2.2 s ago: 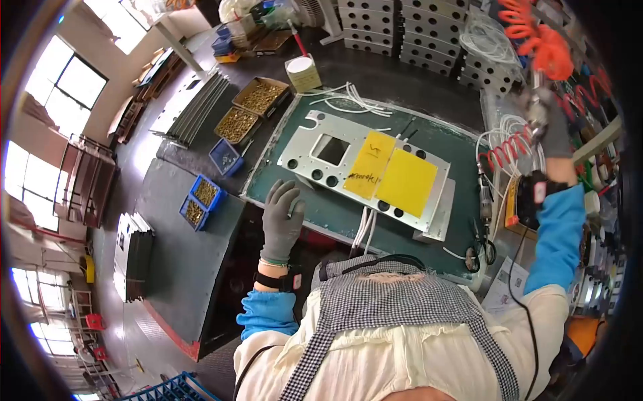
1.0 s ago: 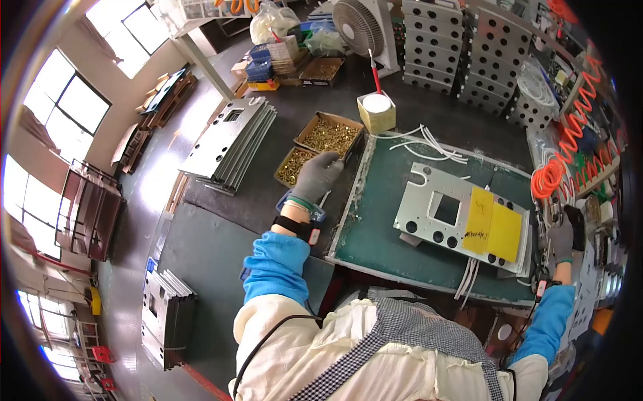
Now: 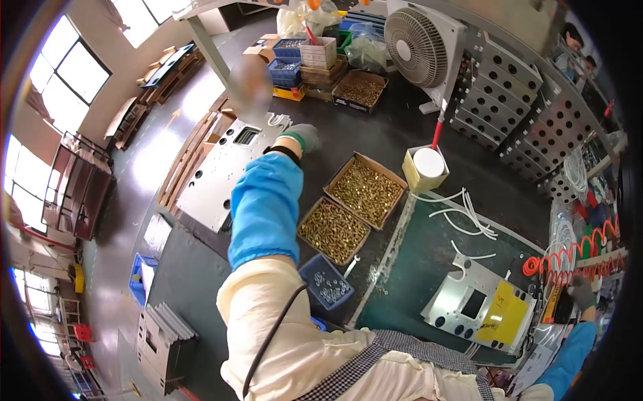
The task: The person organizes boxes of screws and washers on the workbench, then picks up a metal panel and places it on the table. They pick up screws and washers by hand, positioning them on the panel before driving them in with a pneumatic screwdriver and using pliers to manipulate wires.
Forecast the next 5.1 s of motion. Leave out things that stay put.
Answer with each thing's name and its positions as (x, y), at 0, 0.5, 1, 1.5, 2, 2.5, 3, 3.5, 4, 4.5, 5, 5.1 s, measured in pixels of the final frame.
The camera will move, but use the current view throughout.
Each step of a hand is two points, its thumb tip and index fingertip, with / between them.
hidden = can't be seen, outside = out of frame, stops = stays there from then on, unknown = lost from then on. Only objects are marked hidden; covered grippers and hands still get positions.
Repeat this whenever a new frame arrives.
black cardboard box of brass screws: (360, 90) (360, 90) (354, 90) (373, 93) (376, 99) stops
white box holding a red brush: (318, 53) (318, 53) (318, 53) (318, 53) (318, 53) (323, 65) (324, 96) (330, 67) (377, 80) (382, 90) stops
cardboard box of yellow brass screws: (323, 71) (323, 71) (323, 71) (323, 71) (323, 71) (327, 83) (326, 117) (328, 114) (328, 114) (328, 114) (333, 117) (340, 114)
cardboard box of brass fasteners: (321, 82) (321, 82) (321, 82) (321, 82) (321, 82) (324, 95) (323, 129) (321, 136) (321, 136) (321, 136) (321, 136) (318, 130)
cardboard box of dull silver fasteners: (320, 89) (320, 89) (320, 89) (320, 89) (320, 89) (323, 101) (322, 136) (331, 134) stops
cardboard box of bright silver fasteners: (318, 95) (318, 95) (318, 95) (318, 95) (316, 92) (319, 106) (319, 141) (317, 145) (319, 146) (328, 157) stops
left hand: (318, 145)/(314, 141) (331, 120)/(327, 115) (340, 94)/(329, 94) (361, 100)/(352, 99) (329, 100)/(329, 93) (339, 113)/(335, 107) (340, 157)/(341, 144) (334, 162)/(339, 148) (334, 162)/(339, 148) (335, 166)/(339, 154) (292, 137)/(298, 142) (295, 132)/(302, 136)
right hand: (571, 291)/(572, 278) (419, 201)/(412, 184) (357, 161)/(369, 150) (352, 168)/(364, 155) (354, 170)/(366, 155) (353, 169)/(366, 156) (333, 108)/(338, 92) (344, 70)/(349, 65) (386, 81)/(388, 81) (356, 99)/(366, 101) (348, 128)/(345, 127) (356, 127)/(353, 123)

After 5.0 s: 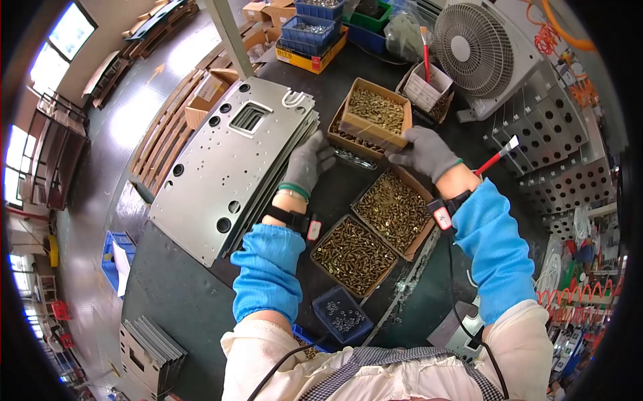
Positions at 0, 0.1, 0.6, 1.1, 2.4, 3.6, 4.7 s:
cardboard box of yellow brass screws: (377, 112) (388, 111) (423, 215) (414, 223) (406, 214) (403, 235) (425, 216)
cardboard box of brass fasteners: (352, 137) (353, 125) (366, 128) (364, 65) (360, 67) (344, 75) (344, 75)
cardboard box of dull silver fasteners: (363, 129) (363, 129) (363, 129) (363, 129) (363, 129) (364, 123) (353, 58)
left hand: (320, 132)/(323, 135) (326, 126)/(331, 130) (334, 137)/(337, 135) (343, 76)/(336, 75) (349, 78)/(337, 75) (340, 149)/(335, 143) (341, 60)/(328, 61)
right hand: (402, 136)/(394, 132) (416, 140)/(407, 130) (452, 244)/(443, 219) (445, 246)/(434, 224) (434, 236)/(426, 217) (437, 262)/(429, 236) (456, 237)/(446, 221)

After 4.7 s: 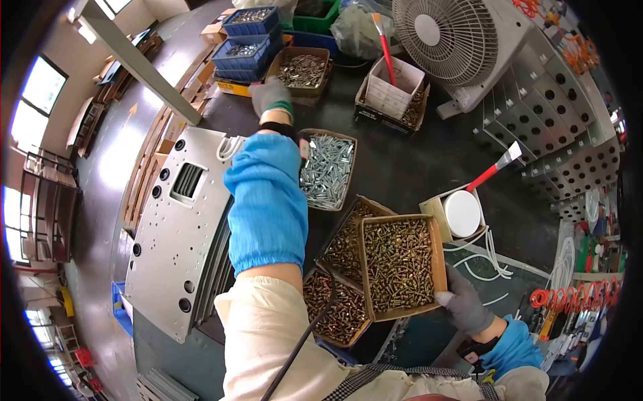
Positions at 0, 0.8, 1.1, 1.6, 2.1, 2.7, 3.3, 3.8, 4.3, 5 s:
cardboard box of yellow brass screws: (402, 266) (333, 98) (312, 54) (297, 57) stops
left hand: (281, 80)/(267, 85) (306, 172)/(288, 172) (294, 210)/(285, 209) (296, 214)/(285, 207) (283, 199)/(280, 194) (280, 207)/(277, 204) (301, 121)/(304, 125) (274, 83)/(274, 84) (297, 203)/(294, 198) (297, 189)/(296, 187)
right hand: (440, 295)/(432, 264) (358, 128)/(351, 115) (307, 81)/(322, 75) (310, 62)/(310, 60) (383, 263)/(374, 249) (436, 306)/(429, 293) (418, 311)/(423, 298) (421, 297)/(423, 294) stops

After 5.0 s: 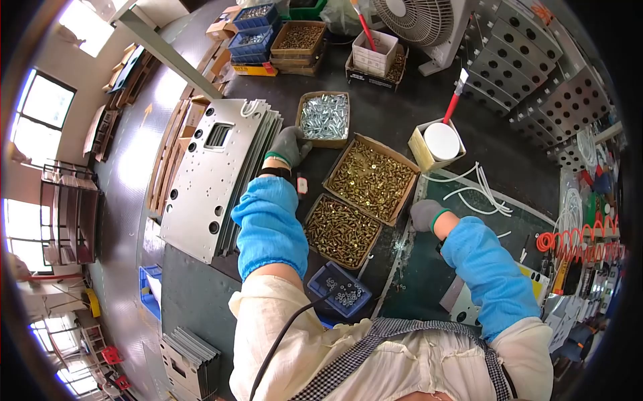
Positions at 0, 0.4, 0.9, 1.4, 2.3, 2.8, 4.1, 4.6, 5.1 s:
cardboard box of bright silver fasteners: (325, 118) (312, 120) (299, 279) (233, 344) (301, 363) (309, 368) stops
bright blue bin of brass screws: hidden (315, 330) (315, 330) (315, 330) (323, 314) (328, 309) stops
left hand: (303, 131)/(302, 131) (291, 156)/(298, 149) (285, 319)/(292, 312) (254, 363)/(251, 359) (318, 385)/(314, 376) (292, 379)/(289, 378) (329, 354)/(320, 345) (342, 343)/(337, 335) (303, 373)/(289, 367)
right hand: (417, 225)/(420, 222) (415, 229)/(417, 219) (426, 241)/(420, 224) (364, 349)/(345, 336) (351, 330)/(342, 321) unknown

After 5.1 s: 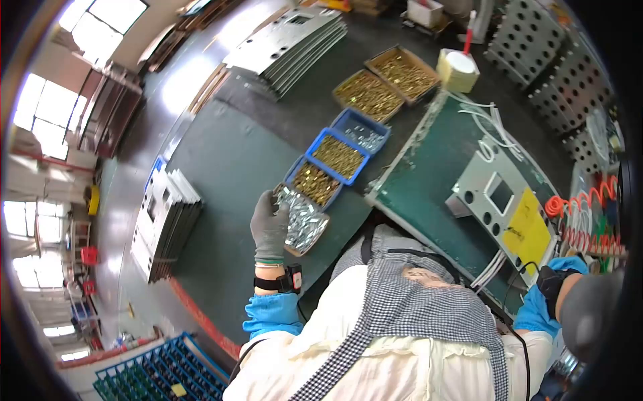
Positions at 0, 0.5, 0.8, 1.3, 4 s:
left hand: (286, 203)/(275, 192) (302, 233)/(288, 214) (303, 229)/(293, 218) (286, 222)/(283, 211) (513, 187)/(521, 189)

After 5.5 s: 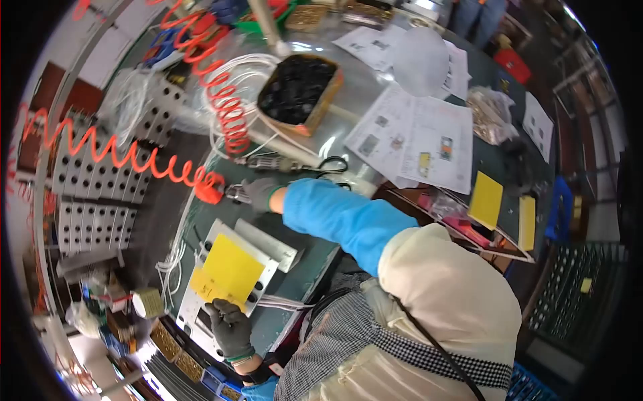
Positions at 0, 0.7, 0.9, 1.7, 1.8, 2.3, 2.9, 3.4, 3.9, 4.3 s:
pneumatic screwdriver: (241, 192) (299, 190) (281, 187) (215, 273) (210, 260) (205, 249) (199, 209) (177, 215) (177, 209) (177, 204)
handful of silver fasteners: hidden hidden (246, 283) (228, 307) (226, 307) hidden hidden hidden hidden hidden
left hand: (203, 307)/(212, 302) (226, 280)/(231, 269) (236, 287)/(242, 281) (226, 315)/(233, 308) (228, 316)/(228, 308) (215, 297)/(215, 289) (234, 298)/(230, 287) (230, 297)/(228, 289) stops
right hand: (255, 210)/(247, 184) (297, 215)/(276, 185) (274, 220)/(254, 185) (190, 291)/(173, 272) (184, 279)/(173, 262) (178, 266)/(166, 249) (176, 236)/(167, 217) (167, 244)/(156, 230) stops

